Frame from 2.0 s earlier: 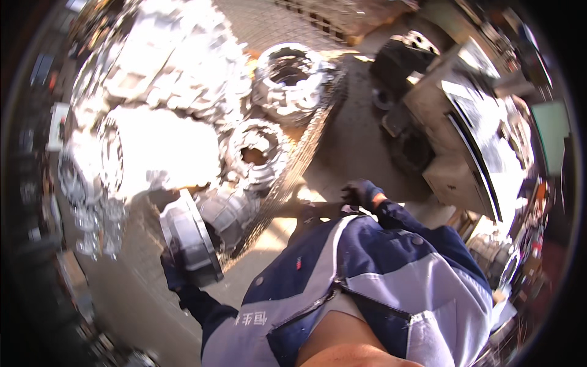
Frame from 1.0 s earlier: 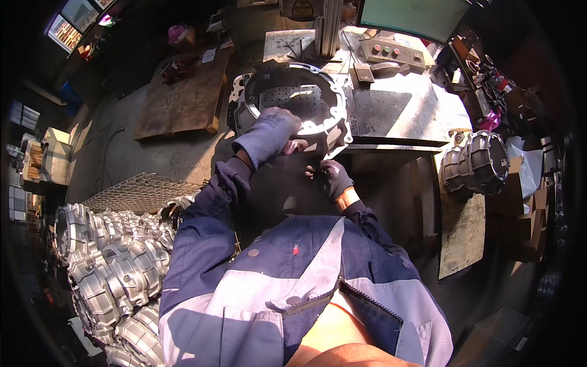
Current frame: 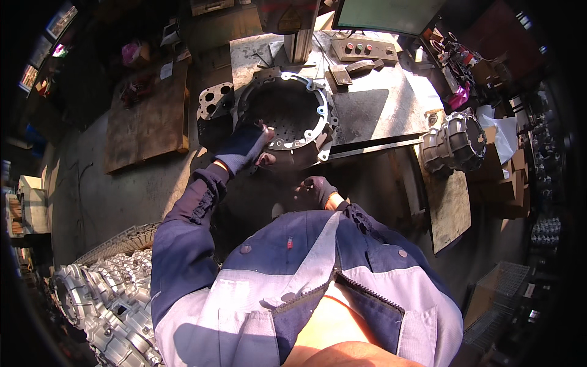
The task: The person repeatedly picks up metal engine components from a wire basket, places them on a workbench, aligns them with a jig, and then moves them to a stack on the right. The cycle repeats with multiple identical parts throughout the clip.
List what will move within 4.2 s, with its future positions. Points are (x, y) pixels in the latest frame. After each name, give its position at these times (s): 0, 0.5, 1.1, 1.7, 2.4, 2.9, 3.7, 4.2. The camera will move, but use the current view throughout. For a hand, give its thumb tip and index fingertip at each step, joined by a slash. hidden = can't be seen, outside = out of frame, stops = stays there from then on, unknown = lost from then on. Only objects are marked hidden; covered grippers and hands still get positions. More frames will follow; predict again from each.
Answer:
left hand: (276, 148)/(273, 129) (303, 151)/(297, 136) (299, 156)/(297, 142) (298, 154)/(298, 143) (301, 161)/(301, 145) (300, 156)/(300, 139) (305, 145)/(296, 132) (301, 151)/(292, 138)
right hand: (309, 174)/(310, 179) (317, 159)/(311, 159) (316, 160)/(311, 164) (318, 160)/(312, 165) (338, 102)/(339, 88) (361, 165)/(366, 159) (359, 188)/(352, 195) (305, 163)/(294, 170)

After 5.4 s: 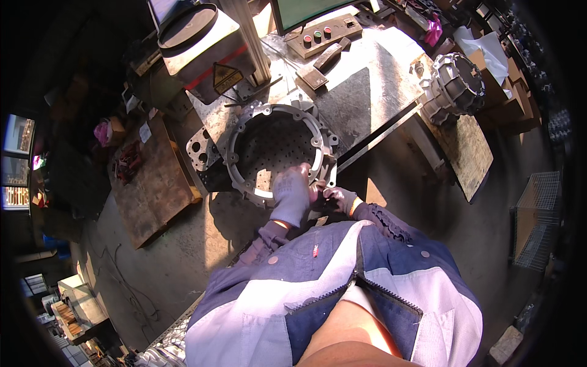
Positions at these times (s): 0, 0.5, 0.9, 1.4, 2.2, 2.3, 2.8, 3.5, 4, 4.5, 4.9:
silver cast metal ring housing: (278, 154) (278, 154) (274, 149) (473, 73) (478, 68) (477, 67) hidden hidden hidden hidden hidden
silver cast metal ring housing: hidden hidden hidden hidden hidden (340, 351) (340, 351) (340, 351) (340, 340) (341, 346) (341, 348)
left hand: (313, 189)/(304, 172) (310, 191)/(303, 172) (297, 184)/(290, 167) (436, 61)/(423, 65) (395, 126)/(388, 118) (390, 165)/(380, 160) (370, 297)/(367, 297) (352, 342)/(353, 343) (338, 333)/(335, 334) (336, 348)/(335, 344) (336, 344)/(336, 342)
right hand: (322, 205)/(323, 195) (319, 194)/(317, 194) (310, 198)/(305, 199) (469, 80)/(463, 69) (464, 74)/(462, 71) (465, 72)/(464, 67) (341, 224)/(338, 226) (318, 281)/(314, 275) (346, 284)/(344, 277) (380, 267)/(381, 262) (356, 312)/(352, 311)

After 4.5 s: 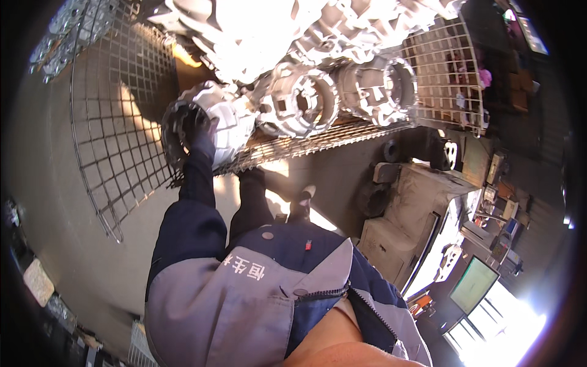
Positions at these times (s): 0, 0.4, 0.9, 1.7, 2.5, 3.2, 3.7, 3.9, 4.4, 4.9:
silver cast metal ring housing: (206, 127) (206, 126) (193, 130) (198, 127) (198, 123) (221, 161) (383, 204) (421, 227) (458, 235) (456, 226)
left hand: (211, 120)/(213, 118) (225, 125)/(221, 124) (227, 142)/(213, 136) (236, 155)/(236, 153) (243, 138)/(233, 125) (239, 183)/(232, 170) (376, 241)/(384, 220) (409, 249)/(410, 237) (454, 235)/(456, 235) (457, 241)/(460, 242)
right hand: (337, 238)/(337, 239) (315, 201)/(317, 197) (207, 118)/(207, 82) (227, 109)/(223, 87) (219, 112)/(220, 90) (284, 129)/(275, 123) (395, 220)/(391, 214) (409, 255)/(410, 245) (435, 259)/(438, 250) (431, 240)/(429, 235)

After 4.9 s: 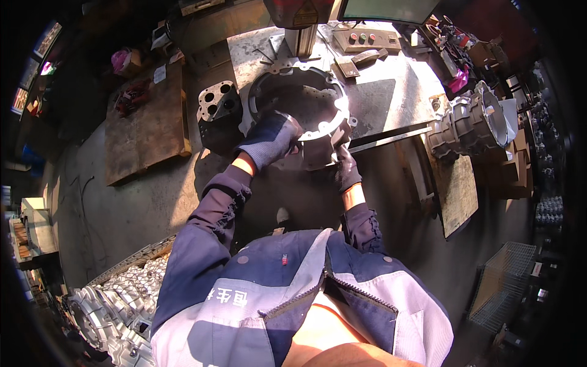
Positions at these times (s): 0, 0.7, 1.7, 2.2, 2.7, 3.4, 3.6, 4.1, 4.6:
left hand: (324, 123)/(323, 106) (314, 152)/(305, 151) (321, 148)/(310, 146) (314, 150)/(304, 148) (313, 149)/(307, 148) (317, 158)/(303, 149) (313, 153)/(305, 148) (307, 151)/(302, 145) (298, 153)/(299, 144)
right hand: (337, 146)/(331, 142) (330, 159)/(331, 164) (336, 171)/(325, 165) (335, 169)/(325, 167) (341, 141)/(346, 142) (344, 89)/(345, 79) (364, 116)/(369, 106) (379, 204)/(383, 204) (332, 177)/(326, 171)

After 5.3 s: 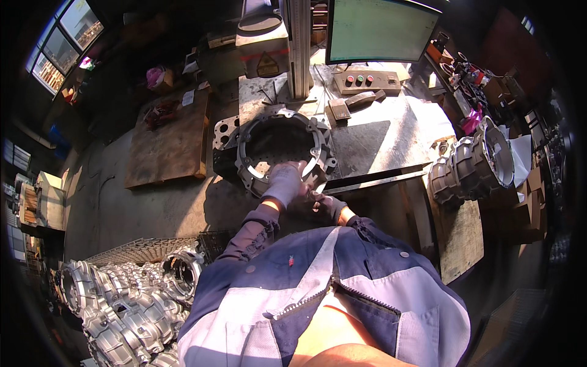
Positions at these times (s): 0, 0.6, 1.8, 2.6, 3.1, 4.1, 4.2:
silver cast metal ring housing: (284, 154) (287, 157) (283, 147) (497, 130) (503, 154) hidden hidden
left hand: (309, 185)/(300, 168) (313, 184)/(303, 177) (309, 176)/(300, 171) (506, 155)/(502, 146) (513, 167)/(510, 160) (277, 310)/(275, 311) (254, 306)/(251, 307)
right hand: (313, 192)/(307, 198) (308, 213)/(306, 210) (308, 194)/(304, 197) (489, 166)/(485, 156) (481, 194)/(471, 189) (317, 259)/(315, 258) (308, 284)/(303, 282)

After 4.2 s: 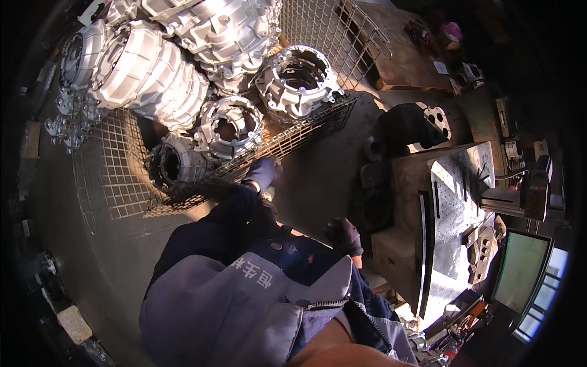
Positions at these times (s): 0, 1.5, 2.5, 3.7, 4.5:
silver cast metal ring housing: (298, 80) (382, 151) (419, 174) (427, 186) (422, 187)
left hand: (282, 167)/(277, 162) (435, 191)/(436, 176) (459, 220)/(453, 209) (431, 208)/(432, 199) (434, 211)/(435, 200)
right hand: (330, 231)/(332, 226) (361, 212)/(368, 208) (421, 231)/(414, 226) (414, 225)/(409, 218) (413, 235)/(407, 237)

